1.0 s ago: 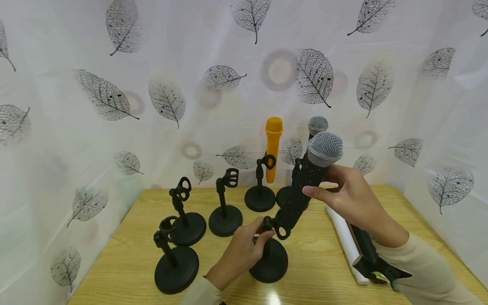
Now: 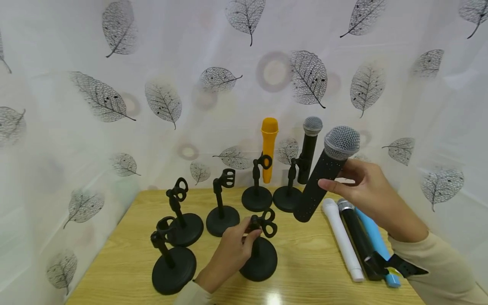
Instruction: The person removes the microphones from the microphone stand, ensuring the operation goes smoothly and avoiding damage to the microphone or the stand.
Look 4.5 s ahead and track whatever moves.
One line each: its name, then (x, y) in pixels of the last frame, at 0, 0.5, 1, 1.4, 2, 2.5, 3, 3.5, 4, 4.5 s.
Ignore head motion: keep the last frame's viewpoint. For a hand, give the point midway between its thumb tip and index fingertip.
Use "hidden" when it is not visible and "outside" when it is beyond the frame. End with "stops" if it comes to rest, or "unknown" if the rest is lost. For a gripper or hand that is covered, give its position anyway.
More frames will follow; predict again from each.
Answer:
black speckled microphone with silver head: (324, 175) (318, 196) (319, 212) (322, 225) (327, 235) (330, 239) stops
black microphone stand with round base: (257, 247) (239, 249) (228, 249) (220, 249) (215, 247) stops
left hand: (262, 230) (241, 230) (229, 229) (220, 229) (213, 229) (212, 230) (210, 231) (224, 253) (270, 241) (269, 199)
right hand: (320, 175) (317, 188) (318, 197) (319, 209) (322, 225) (324, 227) (324, 227) (326, 217) (314, 213) (298, 222)

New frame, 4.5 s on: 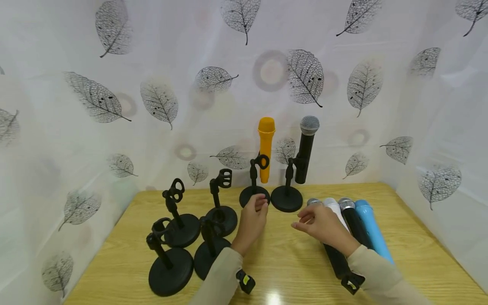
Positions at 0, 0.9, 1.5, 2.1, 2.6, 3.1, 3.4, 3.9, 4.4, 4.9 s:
orange microphone: (265, 149) (265, 149) (266, 149) (268, 154) (274, 162) (277, 171) (279, 177) (280, 186) (280, 192) (277, 197)
black microphone stand with round base: (254, 186) (255, 184) (256, 186) (258, 193) (261, 201) (263, 213) (263, 220) (263, 229) (262, 236) (260, 242)
left hand: (266, 199) (253, 170) (255, 171) (258, 176) (262, 184) (266, 198) (267, 206) (267, 215) (266, 222) (266, 225)
right hand: (295, 222) (288, 225) (288, 225) (287, 223) (288, 216) (288, 207) (287, 202) (281, 194) (276, 196) (273, 203)

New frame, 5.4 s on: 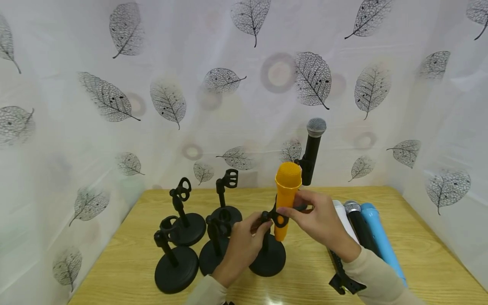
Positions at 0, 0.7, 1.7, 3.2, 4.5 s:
orange microphone: (285, 201) (288, 194) (302, 165) (315, 209) (325, 242)
black microphone stand with round base: (267, 244) (267, 244) (267, 244) (266, 215) (259, 205)
left hand: (272, 221) (273, 222) (272, 223) (270, 196) (261, 186)
right hand: (281, 208) (284, 200) (296, 174) (312, 200) (320, 231)

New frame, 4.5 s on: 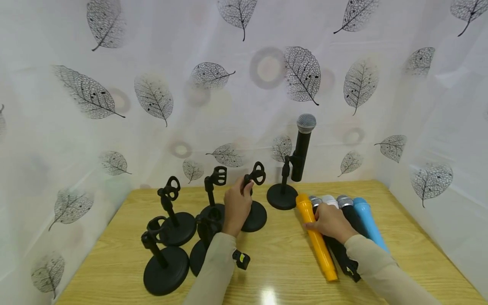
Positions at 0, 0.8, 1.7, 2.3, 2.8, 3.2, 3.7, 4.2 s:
orange microphone: (316, 237) (323, 239) (329, 246) stops
smooth black microphone with silver head: (301, 147) (301, 147) (301, 147) (301, 147) (302, 148) (302, 151) (303, 158) (307, 165)
black microphone stand with round base: (284, 185) (284, 185) (284, 185) (291, 182) (291, 183) (291, 187) (290, 197) (293, 207)
left hand: (252, 184) (250, 183) (287, 201) (284, 168) (288, 165) (289, 171) (290, 179) (294, 189)
right hand: (311, 227) (316, 227) (316, 218) (314, 209) (320, 205) (320, 205) (320, 202) (319, 193)

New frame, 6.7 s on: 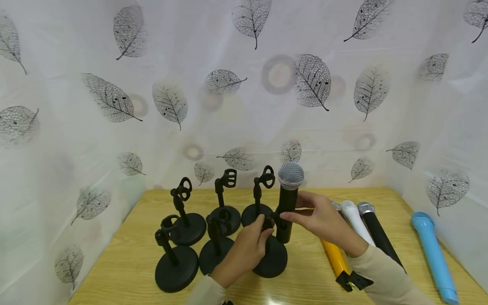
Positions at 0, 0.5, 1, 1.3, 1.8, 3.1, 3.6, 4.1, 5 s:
smooth black microphone with silver head: (287, 203) (281, 205) (282, 205) (282, 204) (283, 201) (291, 183) (306, 164) (320, 173) (308, 233)
left hand: (272, 230) (268, 220) stops
right hand: (283, 208) (277, 214) (276, 212) (276, 211) (277, 209) (286, 189) (303, 171) (315, 178) (304, 230)

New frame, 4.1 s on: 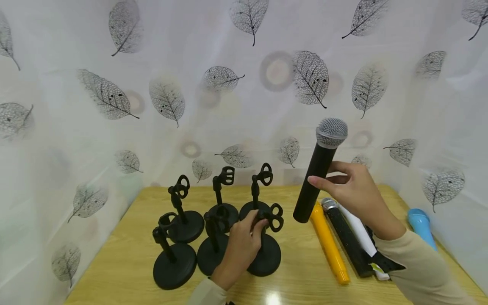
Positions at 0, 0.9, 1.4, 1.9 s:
smooth black microphone with silver head: (318, 171) (305, 231) (306, 238) (307, 239)
right hand: (312, 176) (302, 227) (302, 232) (303, 232)

